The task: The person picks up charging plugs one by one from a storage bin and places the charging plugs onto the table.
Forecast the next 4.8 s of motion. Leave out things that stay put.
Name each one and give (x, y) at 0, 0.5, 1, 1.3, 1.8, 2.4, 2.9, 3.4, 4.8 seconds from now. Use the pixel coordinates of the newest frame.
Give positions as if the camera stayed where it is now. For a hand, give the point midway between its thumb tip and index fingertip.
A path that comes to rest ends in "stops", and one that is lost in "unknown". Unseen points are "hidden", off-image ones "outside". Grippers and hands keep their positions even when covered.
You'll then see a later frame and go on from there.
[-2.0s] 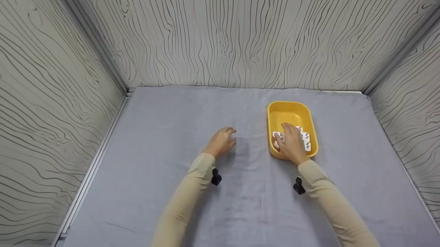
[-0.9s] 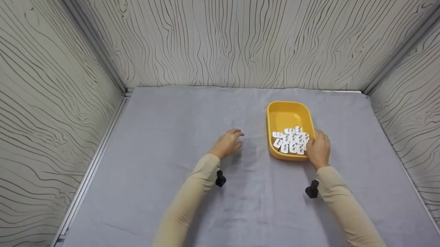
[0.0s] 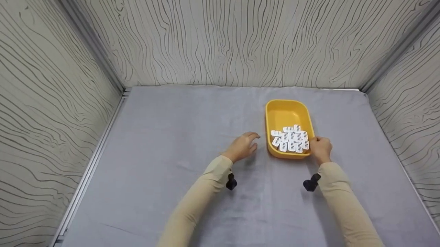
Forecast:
left hand: (264, 146) (277, 148) (281, 149) (281, 148) (283, 148) (286, 148) stops

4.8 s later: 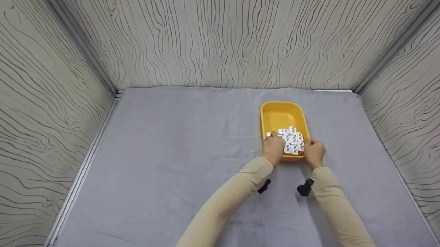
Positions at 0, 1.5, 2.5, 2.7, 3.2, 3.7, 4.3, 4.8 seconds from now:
white charging plug: hidden hidden (271, 133) (268, 129) (254, 127) (240, 125) (223, 124) (211, 124)
left hand: (283, 148) (283, 151) (278, 143) (273, 140) (257, 135) (245, 132) (228, 130) (216, 132)

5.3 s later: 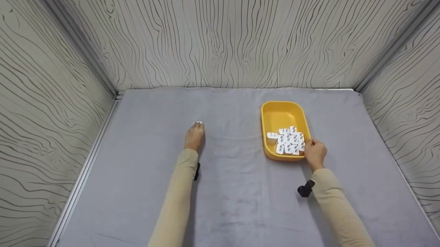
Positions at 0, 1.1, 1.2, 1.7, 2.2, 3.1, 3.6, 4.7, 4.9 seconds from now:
left hand: (205, 133) (201, 134) (200, 135) (200, 136) (204, 135) (232, 140) (242, 142) (267, 143) (271, 144)

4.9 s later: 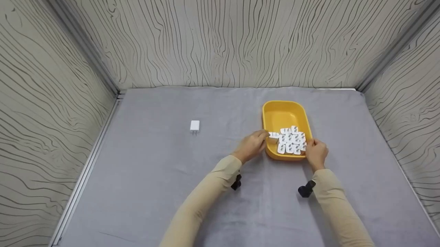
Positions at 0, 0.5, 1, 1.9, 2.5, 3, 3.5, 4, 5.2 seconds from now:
left hand: (272, 143) (284, 143) (284, 143) (281, 139) (281, 142) (281, 143) (280, 147) (280, 149) (280, 142)

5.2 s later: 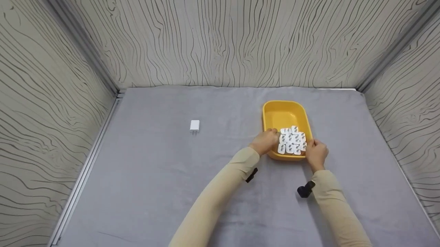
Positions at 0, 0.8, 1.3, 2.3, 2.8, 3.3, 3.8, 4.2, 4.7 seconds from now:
white charging plug: (276, 134) (277, 132) (275, 129) (259, 124) (245, 125) (235, 126) (231, 125) (224, 123) (216, 123)
left hand: (281, 142) (282, 141) (277, 135) (262, 130) (249, 132) (240, 134) (235, 133) (229, 131) (222, 131)

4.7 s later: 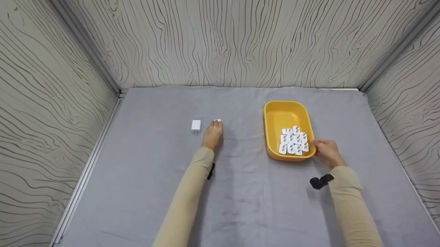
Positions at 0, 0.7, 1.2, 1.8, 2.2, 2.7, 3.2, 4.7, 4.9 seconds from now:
white charging plug: (217, 123) (211, 123) (206, 123) stops
left hand: (223, 131) (217, 131) (213, 132) (213, 132) (212, 133) (212, 135) (217, 135) (243, 137) (248, 138)

